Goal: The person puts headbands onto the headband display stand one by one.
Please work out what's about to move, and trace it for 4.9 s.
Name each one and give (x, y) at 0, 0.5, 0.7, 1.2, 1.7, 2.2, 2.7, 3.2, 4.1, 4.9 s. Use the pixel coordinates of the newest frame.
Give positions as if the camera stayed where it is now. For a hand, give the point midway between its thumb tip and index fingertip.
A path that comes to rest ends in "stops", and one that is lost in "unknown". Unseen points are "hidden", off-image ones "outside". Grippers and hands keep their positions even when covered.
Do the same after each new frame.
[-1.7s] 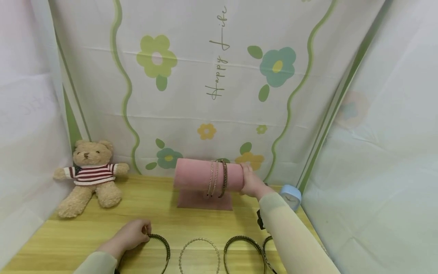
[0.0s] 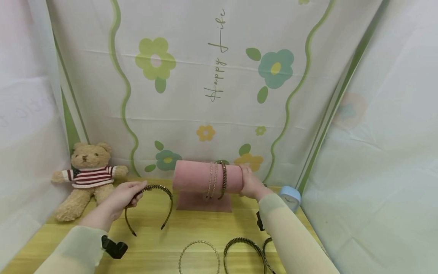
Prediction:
dark toothed headband: (151, 188) (141, 193) (137, 195) (143, 192) (156, 185) (163, 179) (166, 178) (176, 177) (183, 176) (186, 175)
left hand: (143, 189) (147, 186) (148, 185) (148, 180) (159, 171) (164, 164) (169, 162) (180, 162) (183, 167) (185, 172)

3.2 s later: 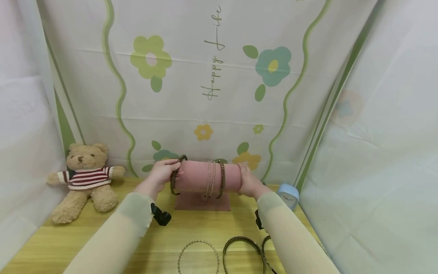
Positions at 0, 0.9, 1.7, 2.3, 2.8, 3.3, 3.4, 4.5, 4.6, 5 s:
dark toothed headband: (174, 177) (181, 175) (184, 175) (193, 175) (199, 175) (202, 175) stops
left hand: (178, 162) (181, 166) (183, 171) (192, 172) (198, 171) (202, 170) (201, 169) (185, 226) (186, 229) (189, 243)

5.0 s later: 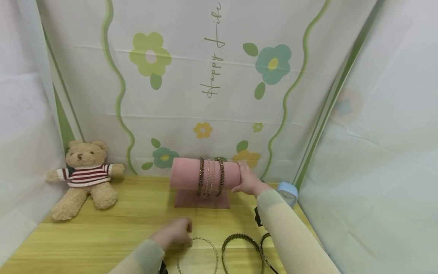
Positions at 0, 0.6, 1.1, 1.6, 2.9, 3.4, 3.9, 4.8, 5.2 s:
thin gold headband: (197, 238) (196, 234) (186, 216) (168, 201) (164, 167) (176, 168) (184, 167) (182, 172) (184, 174)
left hand: (188, 240) (188, 236) (182, 220) (169, 204) (166, 161) (179, 160) (186, 163) (184, 169) (185, 172)

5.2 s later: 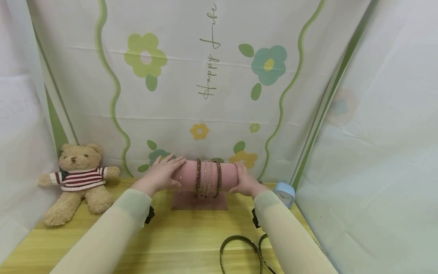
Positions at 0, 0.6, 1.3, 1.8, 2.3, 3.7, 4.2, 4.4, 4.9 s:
thin gold headband: (181, 176) (190, 176) stops
dark toothed headband: (238, 237) (238, 237) (238, 237) (238, 237) (237, 237) hidden (156, 207) (150, 205) (147, 206)
left hand: (182, 174) (191, 172) (196, 173) (220, 238) (221, 247) unknown

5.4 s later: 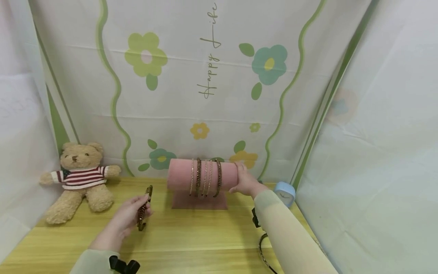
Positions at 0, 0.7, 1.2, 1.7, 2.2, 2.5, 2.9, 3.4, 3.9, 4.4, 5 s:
dark toothed headband: (143, 209) (148, 183) (162, 171) (177, 170) (182, 170) (185, 168) (186, 174) stops
left hand: (147, 198) (154, 167) (164, 155) (182, 158) (186, 158) (185, 158) (186, 162) (186, 162) (187, 163) (216, 212) (176, 175)

